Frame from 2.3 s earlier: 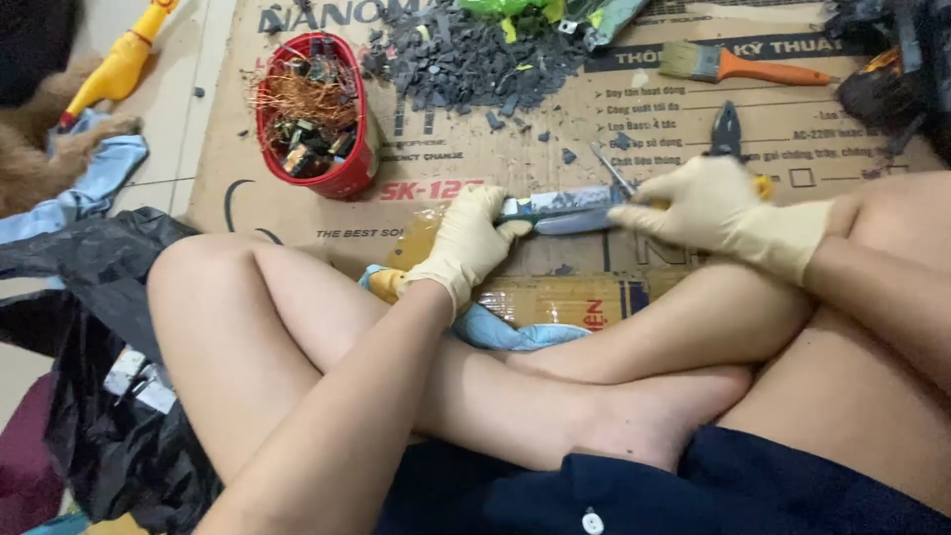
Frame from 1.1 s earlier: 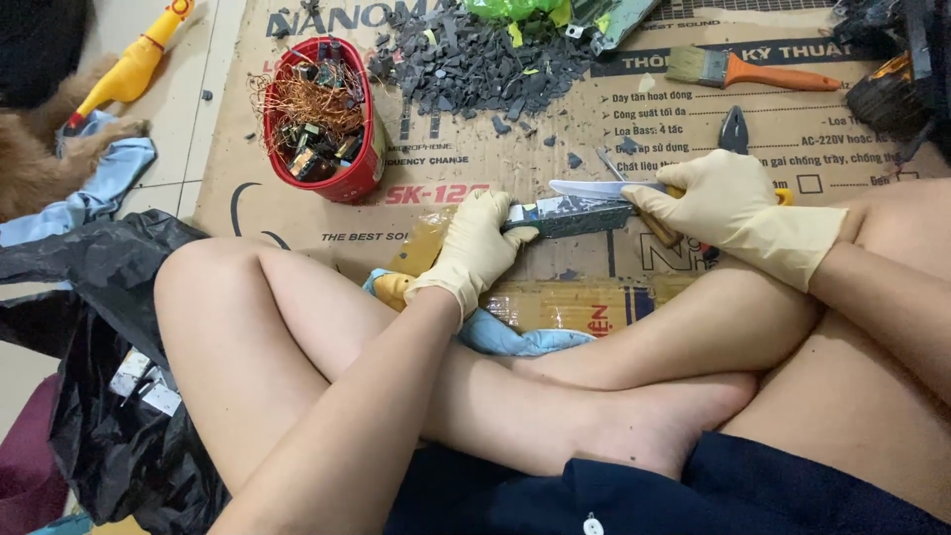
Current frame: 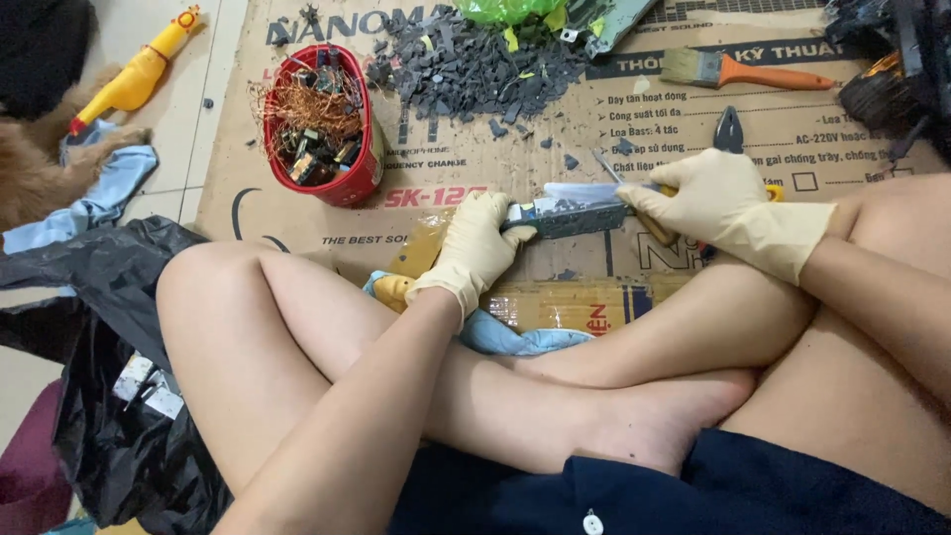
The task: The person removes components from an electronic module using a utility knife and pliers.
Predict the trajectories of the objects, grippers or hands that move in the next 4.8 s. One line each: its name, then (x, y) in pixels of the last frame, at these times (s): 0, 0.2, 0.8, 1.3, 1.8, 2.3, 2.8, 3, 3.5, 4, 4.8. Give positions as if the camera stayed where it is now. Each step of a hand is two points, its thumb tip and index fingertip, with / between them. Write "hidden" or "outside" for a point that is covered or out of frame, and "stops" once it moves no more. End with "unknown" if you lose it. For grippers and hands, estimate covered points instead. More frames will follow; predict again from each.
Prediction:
yellow-handled knife: (663, 192) (661, 194) (668, 185) (657, 187) (650, 196) (651, 202) (644, 220) (623, 228) (627, 177) (636, 165) (625, 162)
left hand: (530, 238)/(511, 213) (529, 240)/(510, 215) (525, 231)/(511, 216) (527, 232)/(512, 216) (532, 242)/(513, 215) (531, 241)/(511, 215) (528, 242)/(510, 216) (529, 240)/(510, 216) (531, 237)/(512, 209) (559, 224)/(565, 202) (559, 204)/(551, 202)
right hand: (626, 192)/(655, 210) (630, 199)/(653, 212) (637, 182)/(663, 178) (621, 187)/(642, 179) (619, 209)/(637, 215) (623, 204)/(636, 222) (612, 211)/(633, 226) (589, 202)/(623, 229) (608, 158)/(625, 198) (613, 153)/(632, 189) (612, 155)/(629, 189)

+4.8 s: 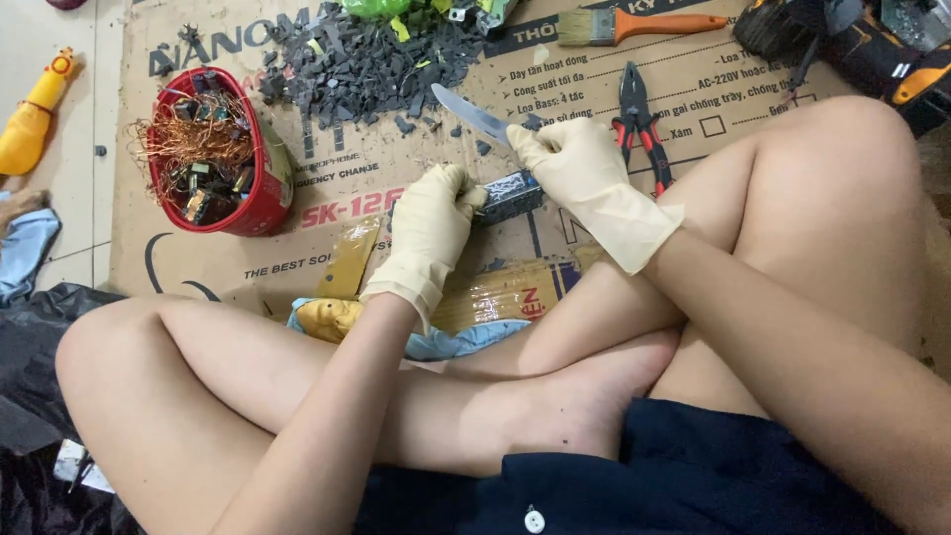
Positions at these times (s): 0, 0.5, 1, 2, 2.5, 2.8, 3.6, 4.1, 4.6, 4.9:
yellow-handled knife: (529, 146) (528, 148) (527, 152) (525, 153) (520, 149) (539, 142) (573, 176) (573, 186) (574, 187) (576, 195)
left hand: (478, 198)/(469, 197) (476, 198)/(468, 200) (464, 201)/(468, 199) (403, 162)/(411, 161) (368, 156)/(359, 167) (462, 234)/(435, 179) (441, 249)/(415, 227) (453, 252)/(420, 229) stops
right hand: (515, 142)/(539, 173) (511, 133)/(542, 174) (511, 136)/(538, 178) (507, 143)/(530, 178) (497, 148)/(511, 146) (526, 147)/(526, 142) (513, 181)/(551, 202) (512, 180)/(530, 199) (517, 190)/(535, 198) (515, 200)/(535, 203)

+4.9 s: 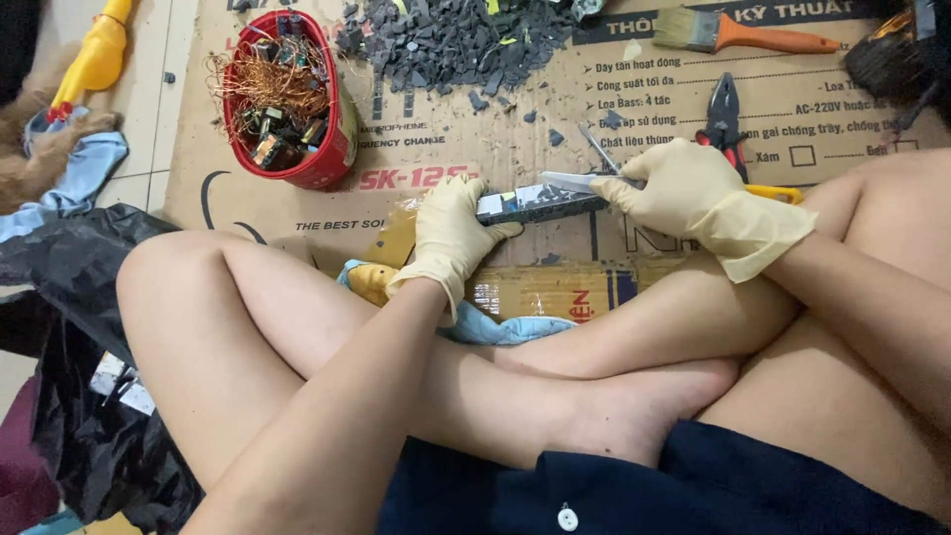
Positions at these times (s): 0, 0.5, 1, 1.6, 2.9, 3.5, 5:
yellow-handled knife: (669, 190) (674, 193) (680, 176) (675, 189) (677, 193) (686, 189) (670, 220)
right hand: (603, 186)/(620, 192) (605, 195)/(618, 198) (617, 174)/(638, 193) (609, 186)/(622, 193) (608, 196)/(625, 210) (607, 184)/(635, 196) (590, 209)/(617, 221)

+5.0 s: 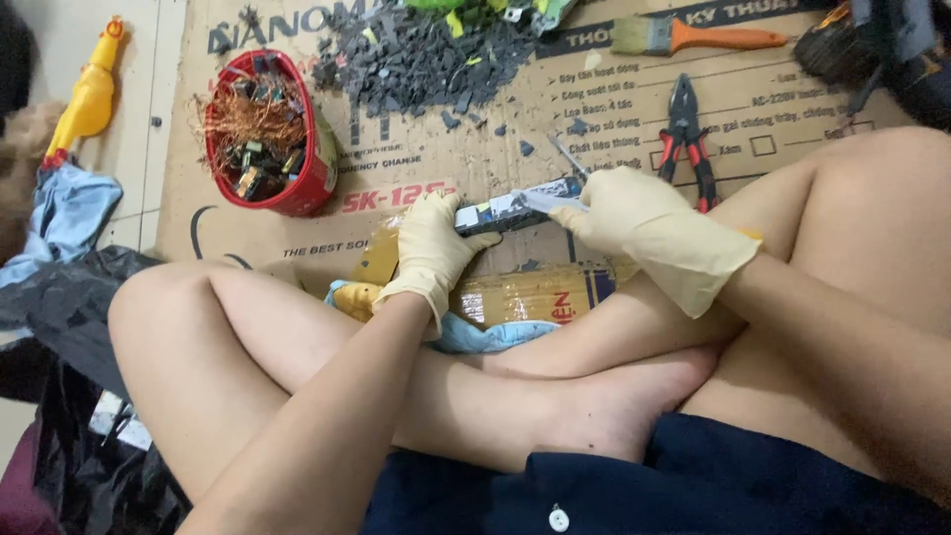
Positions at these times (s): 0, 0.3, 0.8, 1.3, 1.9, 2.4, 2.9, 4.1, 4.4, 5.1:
yellow-handled knife: (636, 221) (606, 239) (594, 254) (626, 221) (617, 215) (611, 211) (611, 206) (606, 216) stops
left hand: (494, 243)/(469, 218) (495, 237)/(469, 214) (497, 237)/(471, 214) (508, 234)/(472, 188) (543, 215)/(545, 193) (542, 192)/(534, 196) (514, 184)/(500, 147) (517, 214)/(506, 209) (515, 216)/(509, 212) (515, 205)/(508, 211)
right hand: (559, 216)/(587, 226) (542, 216)/(574, 228) (535, 229)/(561, 250) (583, 176)/(585, 208) (588, 170)/(589, 192) (588, 160)/(585, 185) (582, 161)/(578, 189) (577, 157)/(577, 182) (589, 150)/(573, 182) (578, 157)/(570, 188)

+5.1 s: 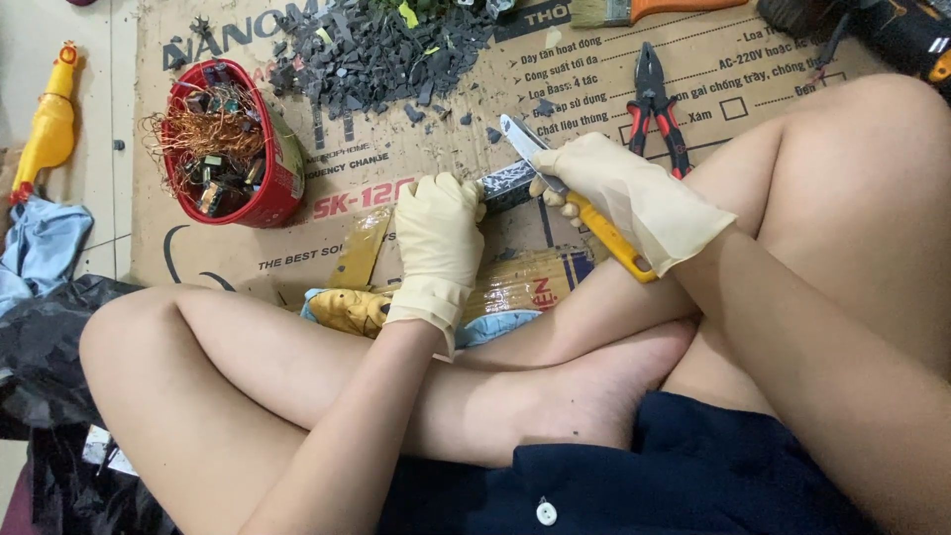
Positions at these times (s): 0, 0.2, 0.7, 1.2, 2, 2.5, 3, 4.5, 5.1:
yellow-handled knife: (572, 198) (572, 197) (560, 190) (509, 203) (557, 176) stops
left hand: (482, 194)/(474, 200) (479, 187)/(473, 197) (435, 160)/(416, 138) (482, 87)/(473, 114) (486, 201)/(478, 151) (489, 195)/(474, 192) (489, 196)/(469, 182) (488, 192)/(484, 190) (486, 204)/(533, 155)
right hand: (540, 137)/(538, 170) (536, 139)/(535, 163) (532, 151)/(530, 143) (490, 184)/(483, 199) (527, 144)/(528, 162) (532, 143)/(532, 154) (529, 156)/(532, 158) (530, 148)/(527, 161) (532, 150)/(534, 158)

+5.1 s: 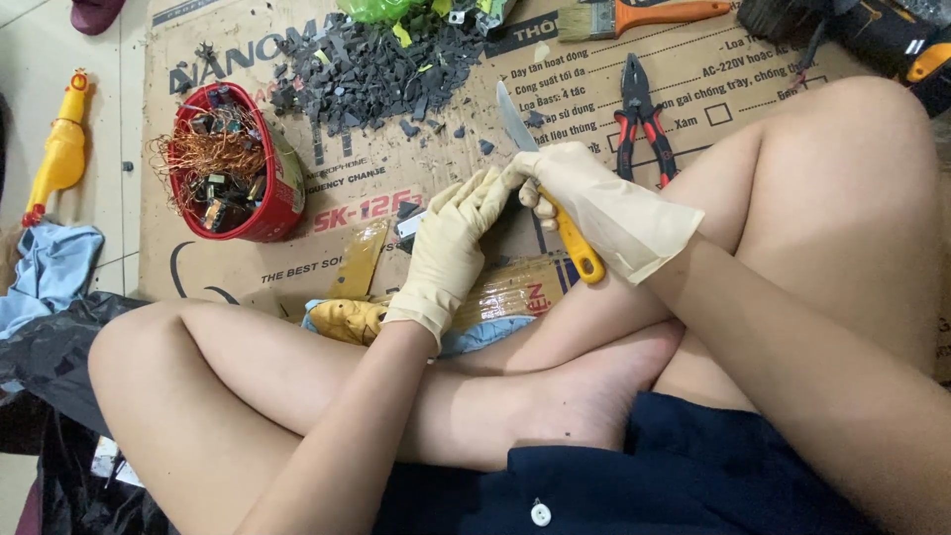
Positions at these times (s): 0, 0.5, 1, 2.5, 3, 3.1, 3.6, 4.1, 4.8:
yellow-handled knife: (545, 184) (557, 175) (565, 164) (554, 158) (540, 163) (536, 166) (532, 175) stops
left hand: (477, 215)/(521, 167) (483, 226)/(478, 174) (544, 212)/(538, 151) (450, 226)/(405, 194) (456, 229)/(421, 218) stops
right hand: (520, 162)/(524, 169) (548, 122)/(531, 155) (560, 102)/(545, 139) (507, 151)/(552, 170) (498, 159)/(529, 174) (491, 164)/(525, 178) (485, 173)/(517, 183) (487, 182)/(525, 195) (490, 178)/(527, 196)

